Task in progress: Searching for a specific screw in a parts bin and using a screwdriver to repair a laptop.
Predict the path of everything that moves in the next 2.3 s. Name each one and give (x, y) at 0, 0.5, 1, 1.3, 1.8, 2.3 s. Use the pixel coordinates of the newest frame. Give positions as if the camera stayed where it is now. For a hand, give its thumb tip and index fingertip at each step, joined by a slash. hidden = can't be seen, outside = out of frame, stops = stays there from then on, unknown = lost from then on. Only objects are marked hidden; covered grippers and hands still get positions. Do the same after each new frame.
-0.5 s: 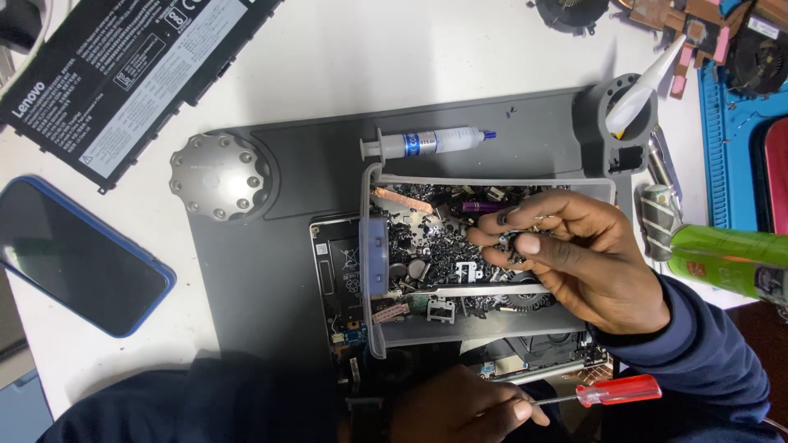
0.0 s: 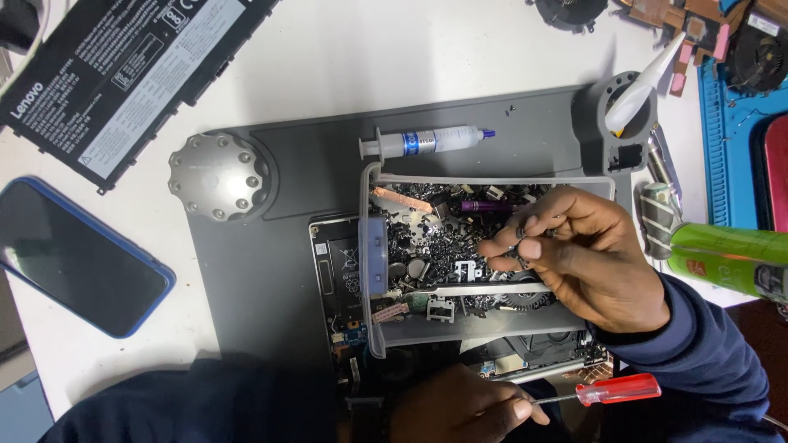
handful of small black screws: (518, 242) (522, 246) (533, 254) (513, 262) (513, 262) (522, 251)
right hand: (527, 248)/(530, 238) (529, 250)/(533, 239) (535, 267)/(550, 255) (512, 274)/(525, 262) (514, 269)/(524, 266) (517, 268)/(513, 226)

